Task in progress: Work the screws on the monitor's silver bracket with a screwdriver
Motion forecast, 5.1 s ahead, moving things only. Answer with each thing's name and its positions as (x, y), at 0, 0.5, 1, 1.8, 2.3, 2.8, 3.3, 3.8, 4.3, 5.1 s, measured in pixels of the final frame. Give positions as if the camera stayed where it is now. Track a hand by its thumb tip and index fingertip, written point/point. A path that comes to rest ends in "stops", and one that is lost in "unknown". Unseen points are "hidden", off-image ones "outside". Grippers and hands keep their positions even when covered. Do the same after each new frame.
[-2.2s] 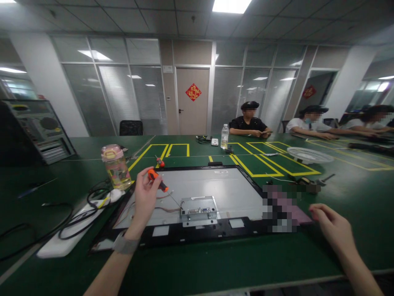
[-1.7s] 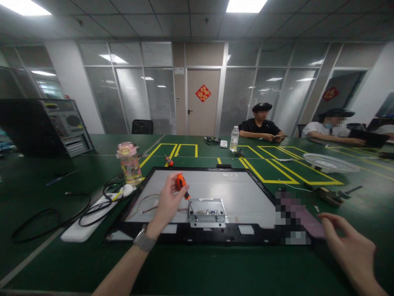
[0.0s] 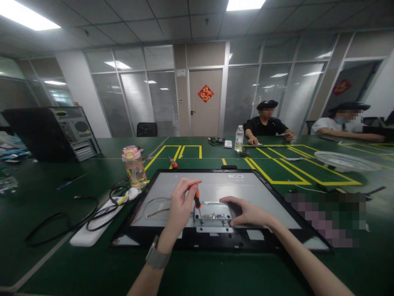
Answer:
left hand: (195, 185)/(200, 185) (188, 184)/(195, 182) (191, 185)/(197, 181) (189, 185)/(195, 184) (191, 186)/(194, 185) (187, 185)/(194, 181) (188, 185)/(194, 179) (189, 186)/(194, 180) (192, 188)/(196, 182) (191, 187)/(195, 185)

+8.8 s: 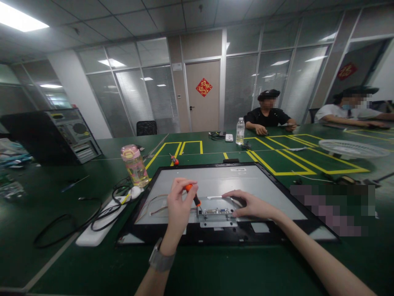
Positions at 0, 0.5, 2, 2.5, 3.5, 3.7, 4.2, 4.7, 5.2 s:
orange and black screwdriver: (196, 199) (197, 198) (194, 198) (196, 198) (198, 196) (199, 196) (198, 196) (195, 195) (212, 190)
left hand: (195, 186)/(197, 184) (192, 184)/(196, 181) (193, 184)/(192, 182) (192, 184)/(196, 180) (197, 189)/(196, 175) (201, 191)/(197, 176) (200, 190)/(198, 177) (194, 188)/(190, 175) (211, 182)/(208, 169)

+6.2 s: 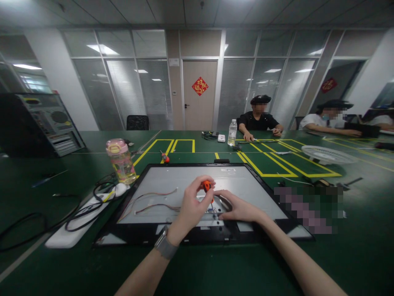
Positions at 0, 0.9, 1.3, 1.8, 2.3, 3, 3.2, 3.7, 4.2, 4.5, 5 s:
left hand: (211, 189)/(213, 182) (202, 182)/(210, 178) (201, 183)/(208, 176) (206, 186)/(210, 178) (206, 188)/(212, 183) (198, 181)/(204, 176) (199, 182)/(205, 176) stops

